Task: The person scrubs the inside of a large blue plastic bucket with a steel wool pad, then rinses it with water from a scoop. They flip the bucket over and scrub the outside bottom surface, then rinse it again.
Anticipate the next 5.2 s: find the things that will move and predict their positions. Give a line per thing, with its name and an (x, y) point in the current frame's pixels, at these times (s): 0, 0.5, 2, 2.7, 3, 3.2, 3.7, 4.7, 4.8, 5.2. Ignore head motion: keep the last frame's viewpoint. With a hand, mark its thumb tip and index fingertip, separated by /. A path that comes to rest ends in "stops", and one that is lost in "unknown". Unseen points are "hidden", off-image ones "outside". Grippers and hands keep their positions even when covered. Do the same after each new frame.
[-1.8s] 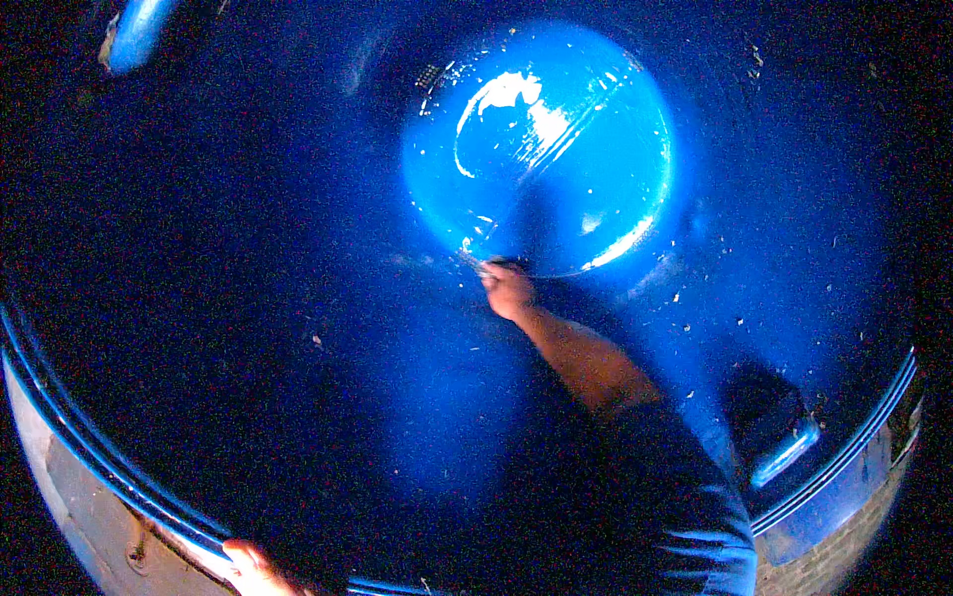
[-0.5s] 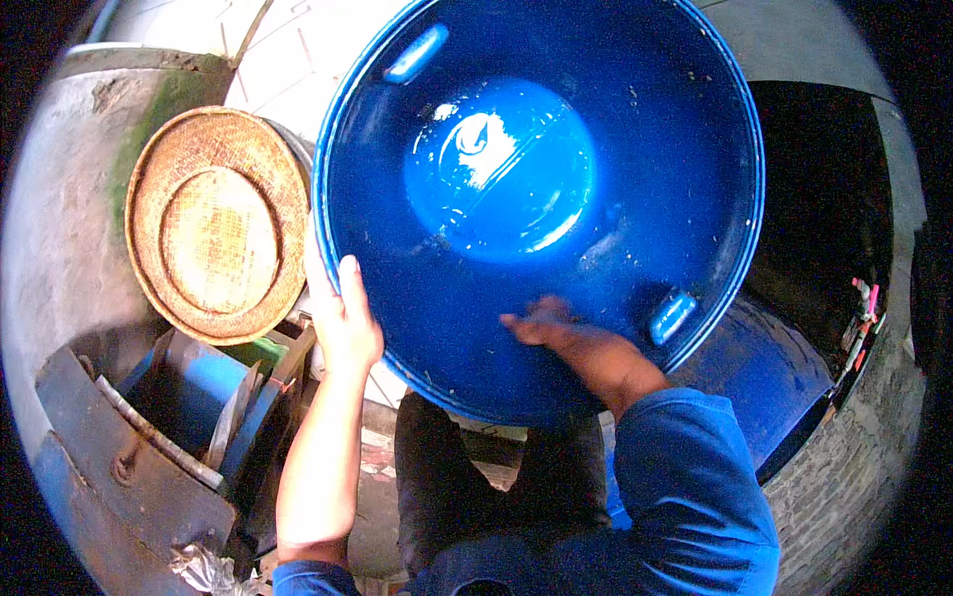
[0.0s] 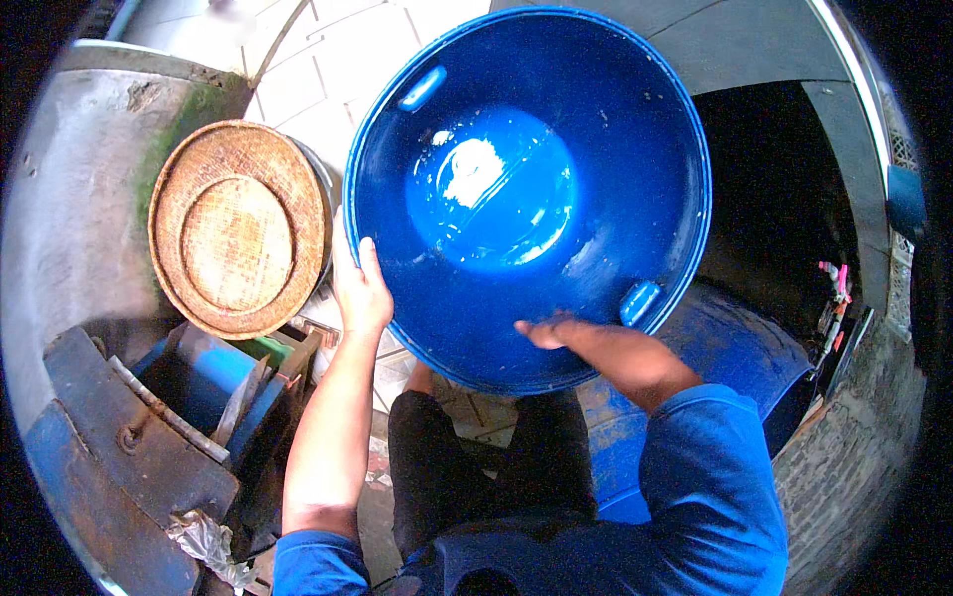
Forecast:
steel wool pad: (557, 320) (616, 334) (688, 144) (546, 363) (586, 344) (596, 376) (652, 355) (694, 360) (703, 360) (713, 354)
left hand: (364, 240)/(341, 211) (367, 241)/(332, 215) (339, 261)/(302, 239) (352, 251)/(308, 210) (488, 343)/(470, 285) (603, 365)/(598, 318) (669, 322)/(661, 297) (728, 317)/(723, 317) (739, 318)/(732, 314) (753, 342)/(742, 303)
right hand: (516, 331)/(532, 324) (573, 363)/(588, 348) (680, 167)/(673, 151) (544, 367)/(536, 354) (590, 349)/(585, 327) (599, 388)/(592, 348) (805, 383)/(812, 353) (695, 456)/(706, 441) (690, 457)/(700, 444) (561, 499)/(558, 496)

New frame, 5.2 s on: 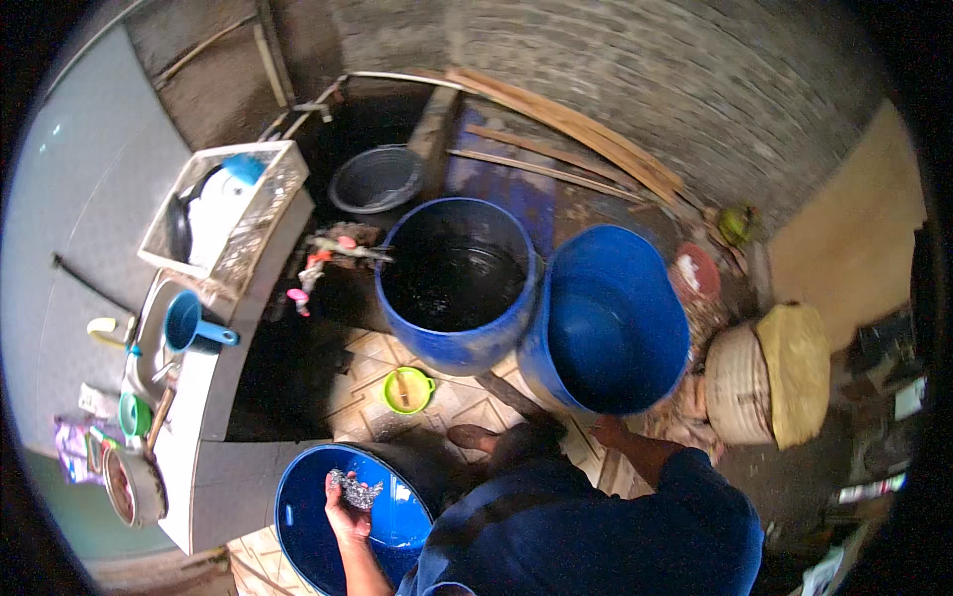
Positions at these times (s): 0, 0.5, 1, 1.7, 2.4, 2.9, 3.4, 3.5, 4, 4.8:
steel wool pad: (356, 490) (410, 473) (610, 455) (771, 452) (825, 443) (841, 427) (867, 453) (869, 452) (874, 432) (887, 420)
left hand: (335, 483)/(332, 469) (398, 459)/(395, 437) (619, 441)/(617, 415) (782, 443)/(781, 429) (831, 436)/(829, 425) (846, 425)/(844, 416) (874, 447)/(872, 440) (876, 447)/(873, 440) (878, 426)/(876, 421) (891, 417)/(889, 412)
right hand: (588, 437)/(592, 432) (613, 511)/(620, 522) (635, 552)/(630, 562) (646, 578)/(639, 576) (809, 545)/(808, 545) (730, 560)/(721, 562) (760, 550)/(753, 549) (766, 548)/(760, 545) (780, 541)/(774, 539) (868, 492)/(865, 490)

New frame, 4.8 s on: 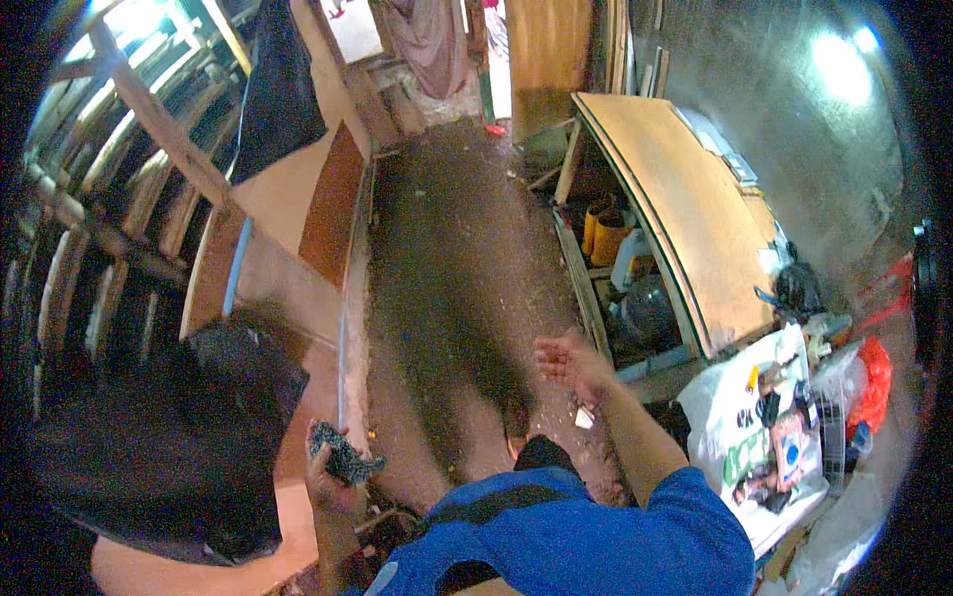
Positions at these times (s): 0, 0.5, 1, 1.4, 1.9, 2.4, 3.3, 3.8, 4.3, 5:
steel wool pad: (343, 456) (369, 320) (364, 202) (361, 159) (383, 96) (379, 89) (358, 48) (368, 56) (365, 61) (363, 65)
left hand: (327, 444)/(317, 420) (356, 304)/(348, 291) (358, 190)/(350, 187) (354, 148)/(347, 149) (377, 86)/(368, 92) (373, 81)/(367, 87) (350, 47)/(355, 47) (358, 52)/(360, 57) (361, 58)/(350, 63) (357, 61)/(343, 75)
right hand: (553, 360)/(542, 354) (553, 407)/(551, 414) (545, 314)/(547, 322) (524, 240)/(523, 247) (523, 180)/(518, 186) (498, 48)/(499, 41) outside outside outside (387, 54)/(377, 57)

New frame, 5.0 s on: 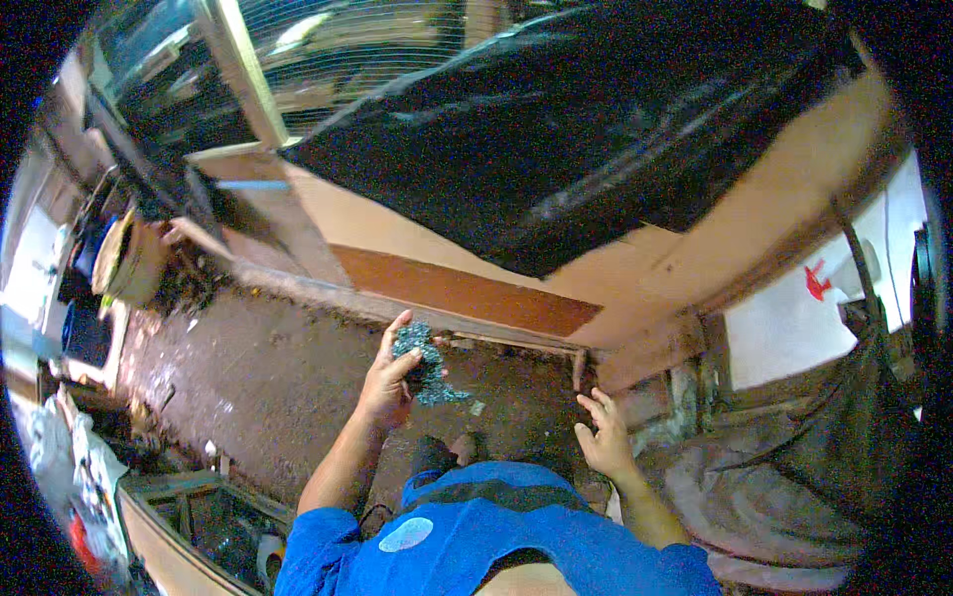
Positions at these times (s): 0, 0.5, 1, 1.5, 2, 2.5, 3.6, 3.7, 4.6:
steel wool pad: (423, 365) (384, 370) (310, 342) (268, 332) (184, 351) (142, 383) (93, 367) (90, 367) (76, 344)
left hand: (418, 350)/(408, 312) (385, 363)/(354, 329) (305, 335)/(283, 314) (261, 326)/(250, 319) (182, 347)/(173, 342) (137, 380)/(134, 387) (89, 367)/(89, 375) (86, 366)/(86, 373) (73, 343)/(74, 351)
right hand: (578, 428)/(582, 398) (476, 367)/(463, 343) (330, 323)/(314, 309) (276, 316)/(269, 308) (202, 305)/(202, 304) (291, 278)/(295, 280) (195, 278)/(201, 274) (193, 283)/(197, 280) (90, 283)/(89, 302)

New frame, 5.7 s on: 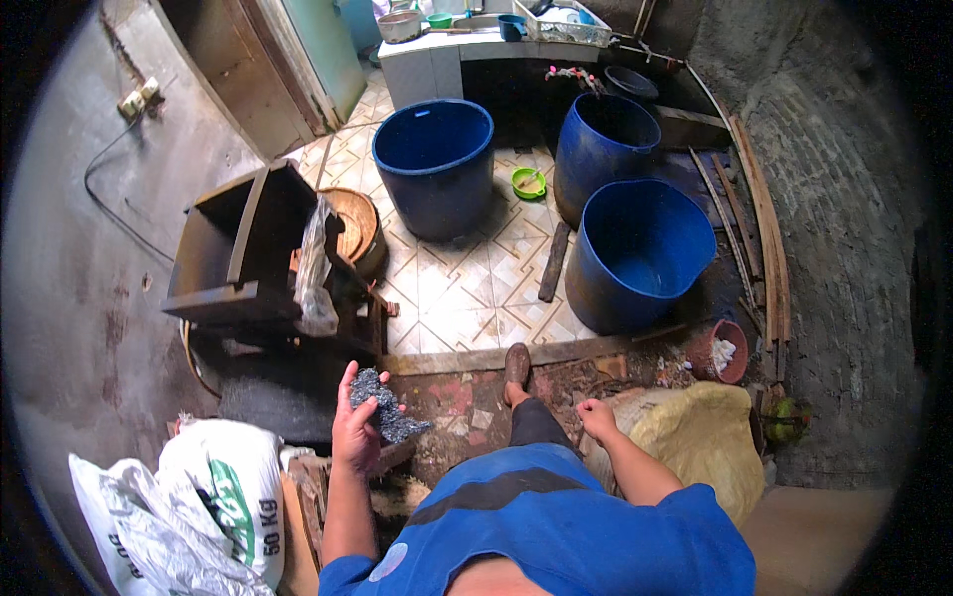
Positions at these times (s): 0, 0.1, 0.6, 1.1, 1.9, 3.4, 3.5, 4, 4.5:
steel wool pad: (383, 407) (382, 372) (400, 236) (406, 151) (413, 113) (465, 89) (466, 86) (464, 86) (477, 83)
blue plastic water scoop: (511, 27) (511, 27) (511, 27) (511, 27) (511, 27) (511, 27) (511, 27) (547, 42) (615, 156)
left hand: (373, 399)/(354, 363) (375, 359)/(355, 327) (398, 218)/(381, 203) (402, 136)/(393, 126) (412, 100)/(403, 99) (465, 77)/(451, 78) (466, 74)/(453, 75) (466, 74)/(455, 75) (479, 71)/(468, 73)
right hand: (576, 410)/(578, 412) (569, 382)/(569, 383) (585, 292)/(587, 295) (590, 274)/(592, 277) (583, 124)/(587, 119) (544, 48)/(542, 57) (527, 33)/(520, 43) (568, 58)/(564, 59) (613, 161)/(616, 167)

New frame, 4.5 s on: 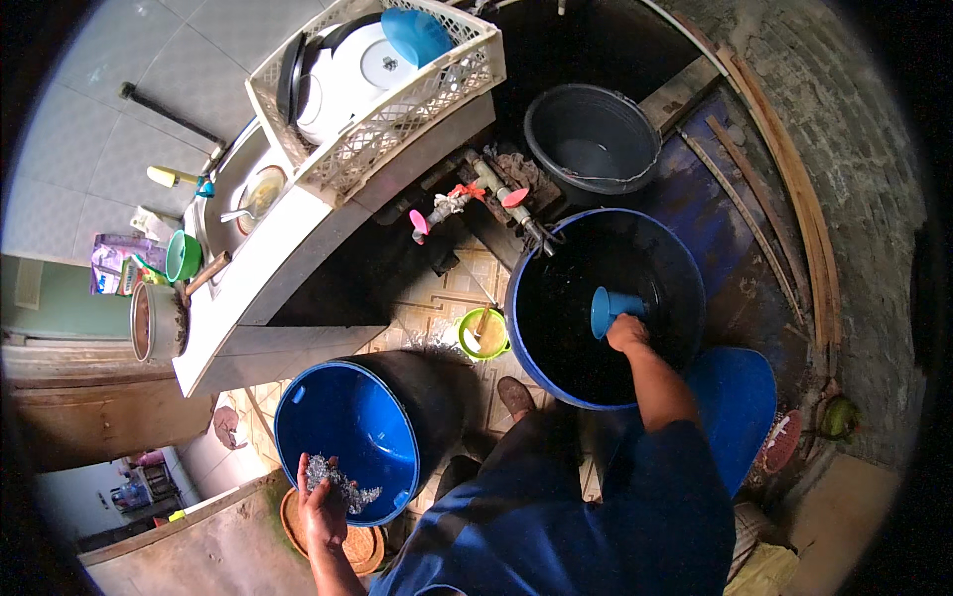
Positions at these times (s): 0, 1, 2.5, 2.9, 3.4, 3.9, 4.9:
steel wool pad: (340, 483) (369, 503) hidden (313, 407) (254, 282) (262, 273) (262, 273)
blue plastic water scoop: (614, 311) (572, 313) (278, 463) (297, 390) (578, 310) (611, 315) (583, 312)
left hand: (323, 481)/(305, 452) (358, 496)/(342, 476) (338, 429)/(342, 424) (320, 400)/(312, 391) (273, 281)/(253, 274) (285, 335)/(254, 326) (364, 496)/(357, 492)
right hand: (614, 330)/(620, 327) (611, 333)/(607, 334) (337, 488)/(329, 484) (368, 446)/(357, 434) (594, 372)/(600, 363) (612, 343)/(624, 334) (640, 350)/(640, 344)

